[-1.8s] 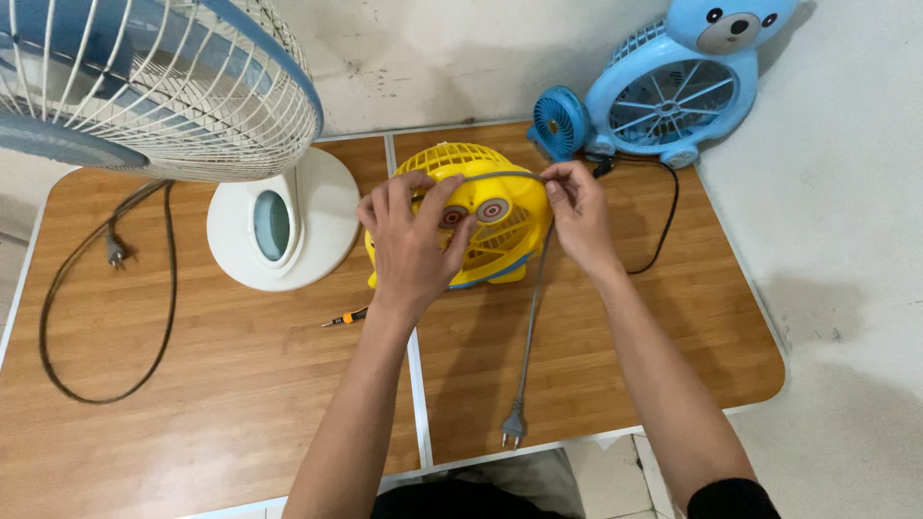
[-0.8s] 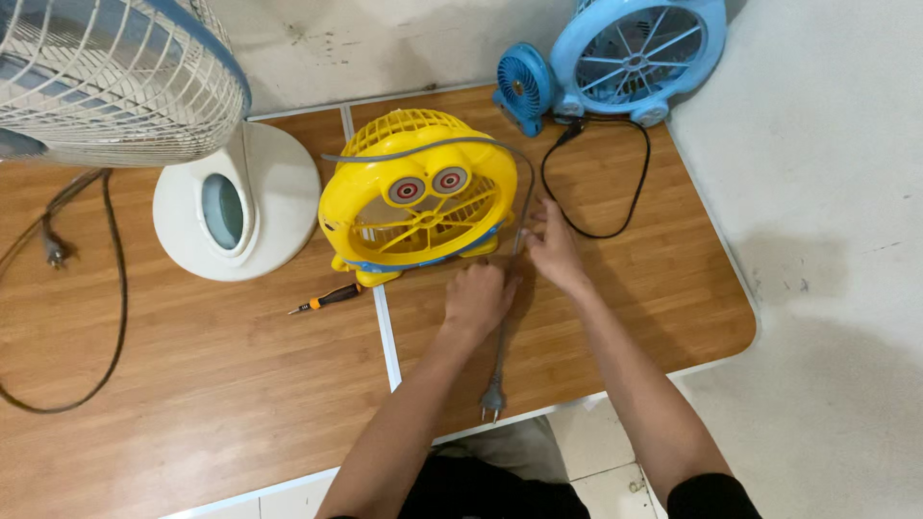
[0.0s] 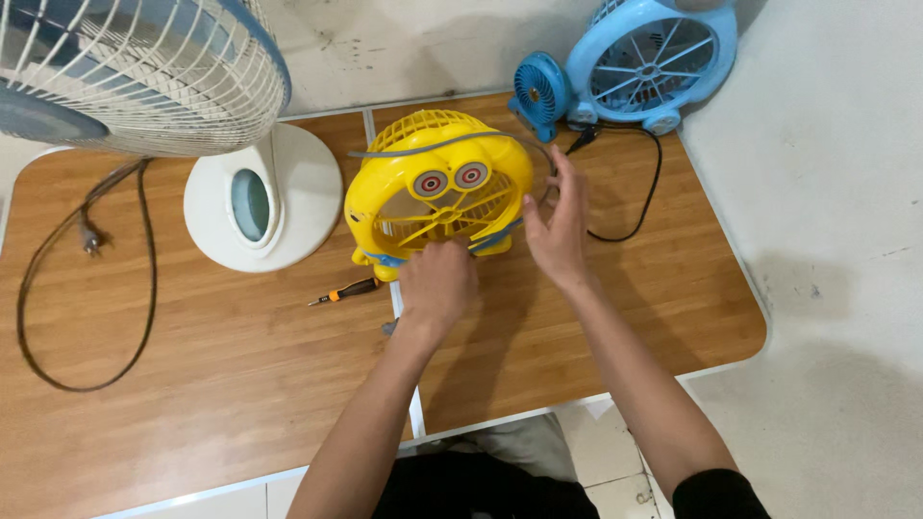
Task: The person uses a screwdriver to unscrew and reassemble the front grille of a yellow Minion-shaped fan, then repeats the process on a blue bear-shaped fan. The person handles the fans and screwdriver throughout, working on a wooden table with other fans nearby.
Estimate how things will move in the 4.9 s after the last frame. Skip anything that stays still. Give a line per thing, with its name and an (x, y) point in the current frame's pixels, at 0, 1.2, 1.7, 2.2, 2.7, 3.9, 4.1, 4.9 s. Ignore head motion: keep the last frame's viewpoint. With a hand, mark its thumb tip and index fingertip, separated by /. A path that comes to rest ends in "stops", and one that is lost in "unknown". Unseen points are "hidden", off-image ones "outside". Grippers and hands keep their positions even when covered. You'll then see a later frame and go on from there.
yellow Minion-shaped fan with grey cord: (438, 195) (444, 195) (441, 196) (441, 194) (442, 193) (417, 202) stops
left hand: (462, 262)/(460, 257) (448, 270)/(454, 262) (461, 278)/(464, 271) (441, 280)/(444, 270) (420, 293)/(422, 267) (361, 259)/(359, 265) (355, 249)/(346, 270) (368, 248)/(340, 236)
right hand: (526, 200)/(554, 152) (523, 241)/(545, 190) (535, 229)/(538, 194) (543, 222)/(534, 211) (537, 192)/(526, 146) (432, 197)/(430, 166) (426, 198)/(433, 170) (420, 203)/(407, 174)

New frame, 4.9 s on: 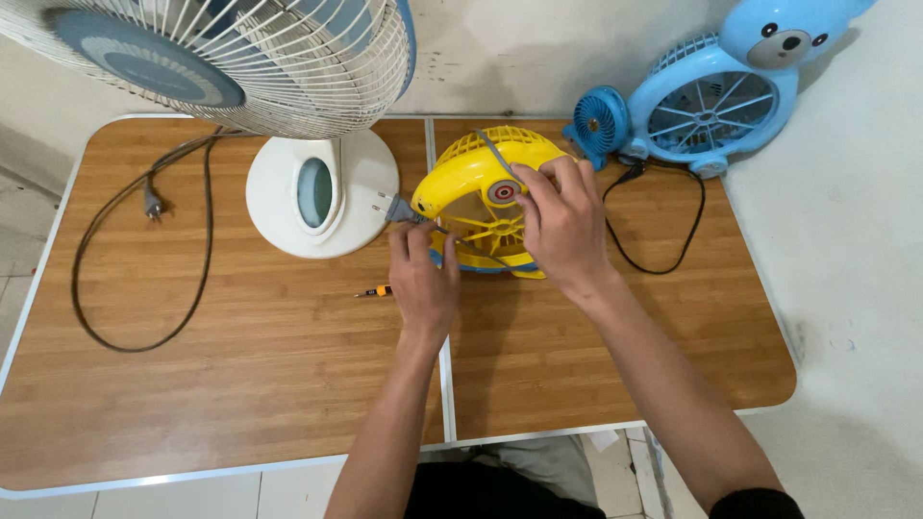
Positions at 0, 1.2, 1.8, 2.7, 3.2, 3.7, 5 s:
yellow Minion-shaped fan with grey cord: (492, 202) (520, 205) (522, 205) (525, 208) (524, 208) (524, 209) (531, 214)
left hand: (452, 237)/(430, 223) (472, 213)/(452, 180) (465, 205)/(442, 175) (469, 203)/(451, 183) (475, 220)/(470, 183) (473, 215)/(477, 183) (510, 224)/(481, 184)
right hand: (519, 196)/(515, 168) (496, 221)/(489, 199) (494, 212)/(495, 198) (490, 195)/(505, 189) (487, 201)/(506, 188) (495, 194)/(506, 183) (499, 213)/(502, 195)

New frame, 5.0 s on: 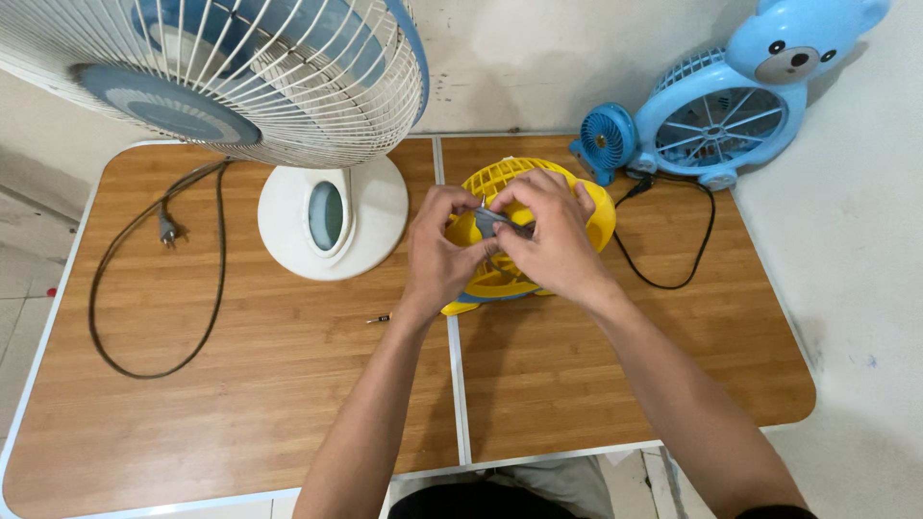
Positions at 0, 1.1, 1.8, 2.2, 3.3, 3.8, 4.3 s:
left hand: (506, 241)/(475, 203) (510, 248)/(471, 208) (497, 246)/(478, 214) (502, 236)/(479, 216) (491, 219)/(444, 197) (473, 229)/(443, 206) (473, 257)/(416, 229)
right hand: (495, 231)/(497, 213) (495, 212)/(502, 208) (506, 179)/(508, 188) (489, 195)/(485, 187) (513, 240)/(518, 196) (512, 258)/(529, 192) (532, 253)/(597, 182)

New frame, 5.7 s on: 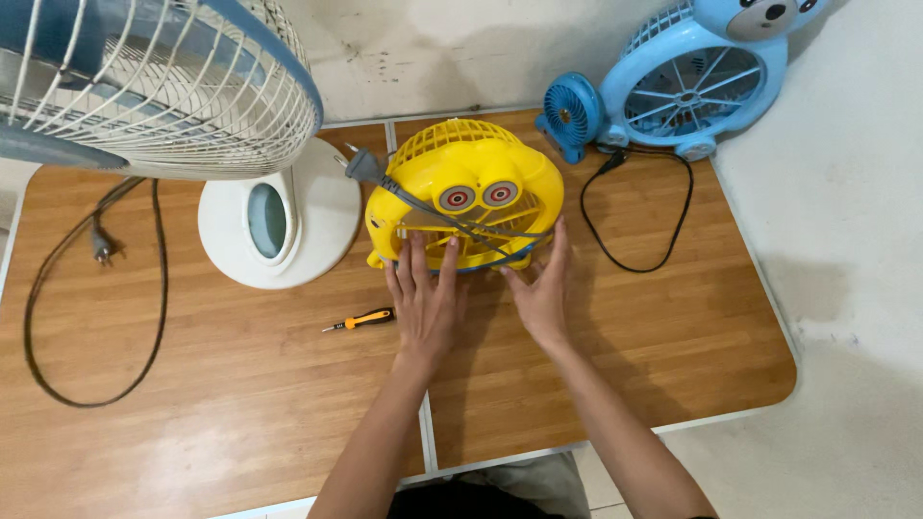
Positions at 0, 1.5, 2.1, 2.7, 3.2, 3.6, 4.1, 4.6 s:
yellow Minion-shaped fan with grey cord: (464, 199) (446, 150) (438, 105) (433, 98) (425, 92) (432, 93) stops
black and orange screwdriver: (362, 319) (362, 319) (362, 319) (362, 319) (362, 319) (362, 319) (360, 327) (382, 306)
left hand: (463, 284)/(452, 241) (422, 214)/(420, 174) (412, 171)/(413, 122) (407, 159)/(409, 115) (424, 206)/(409, 151) (419, 271)/(413, 225) (386, 323)/(384, 285) (370, 326)/(369, 298)
right hand: (503, 269)/(562, 219) (486, 206)/(474, 172) (474, 168)/(464, 122) (467, 163)/(457, 114) (462, 191)/(476, 137) (460, 265)/(467, 222) (413, 314)/(405, 280) (413, 319)/(406, 286)

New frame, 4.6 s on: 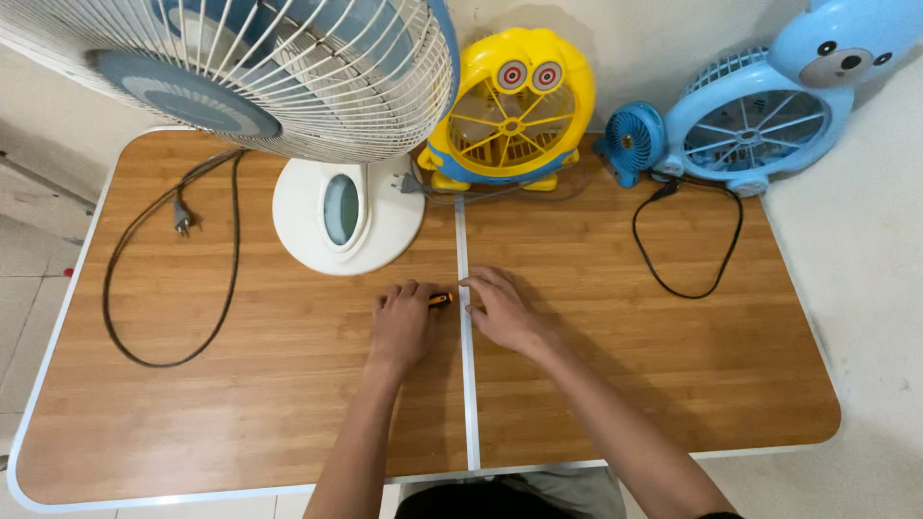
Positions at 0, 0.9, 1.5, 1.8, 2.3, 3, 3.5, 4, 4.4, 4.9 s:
black and orange screwdriver: (437, 300) (563, 271) (609, 218) (644, 201) (722, 161) (735, 164) (741, 186) (739, 196) (741, 180) (728, 182)
blue bear-shaped fan: (764, 110) (764, 110) (764, 110) (764, 110) (773, 108) (774, 124) (775, 151) (776, 156) (777, 165) (770, 185)
left hand: (432, 313)/(433, 289) (577, 279)/(564, 260) (622, 230)/(608, 221) (650, 218)/(640, 209) (710, 176)/(726, 146) (708, 179)/(737, 132) (718, 203)/(740, 163) (722, 212)/(746, 168) (731, 189)/(743, 150) (723, 189)/(734, 135)
right hand: (470, 311)/(464, 281) (576, 288)/(580, 258) (635, 250)/(637, 227) (661, 216)/(670, 190) (741, 180)/(779, 135) (764, 167)/(772, 143) (764, 187)/(768, 177) (779, 218)/(792, 190) (819, 204)/(886, 153) (826, 233)/(862, 192)

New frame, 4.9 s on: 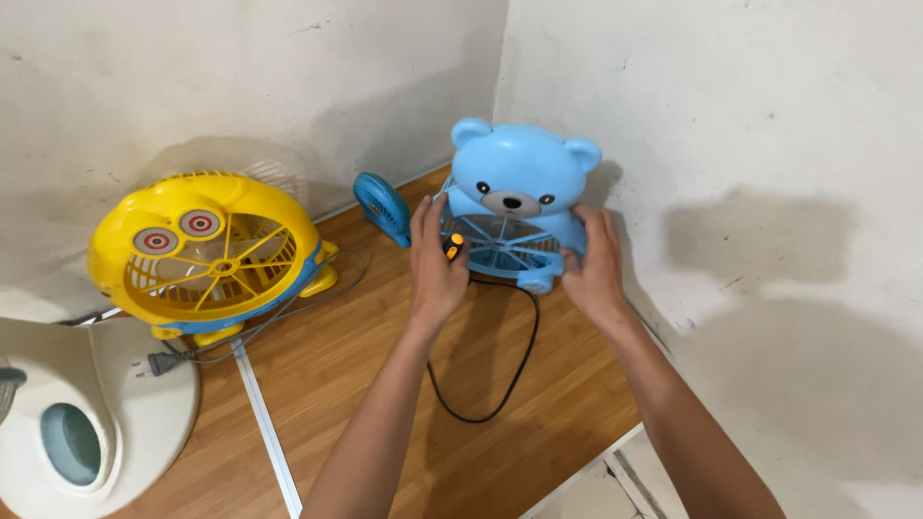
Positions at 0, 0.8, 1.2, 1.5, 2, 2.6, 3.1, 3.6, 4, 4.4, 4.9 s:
black and orange screwdriver: (453, 247) (435, 284) (361, 337) (259, 412) (218, 459) (248, 458) (268, 438) (319, 409) (285, 425) (223, 452) (240, 489)
blue bear-shaped fan: (513, 211) (508, 273) (467, 316) (403, 381) (366, 403) (367, 396) (349, 406) (352, 404) (356, 414) (365, 418) (366, 398)
left hand: (464, 243)/(443, 193) (457, 281)/(434, 236) (401, 319)/(379, 282) (286, 385)/(286, 353) (243, 446)/(243, 419) (267, 446)/(265, 428) (275, 434)/(264, 415) (312, 418)/(304, 392) (294, 418)/(282, 402) (238, 464)/(225, 442) (259, 494)/(234, 474)
right hand: (567, 249)/(573, 206) (524, 292)/(562, 222) (447, 373)/(480, 307) (381, 458)/(349, 410) (301, 481)/(277, 459) (290, 475)/(272, 459) (315, 390)/(306, 359) (325, 392)/(315, 353) (322, 400)/(315, 365) (302, 485)/(271, 453) (298, 463)/(270, 430)

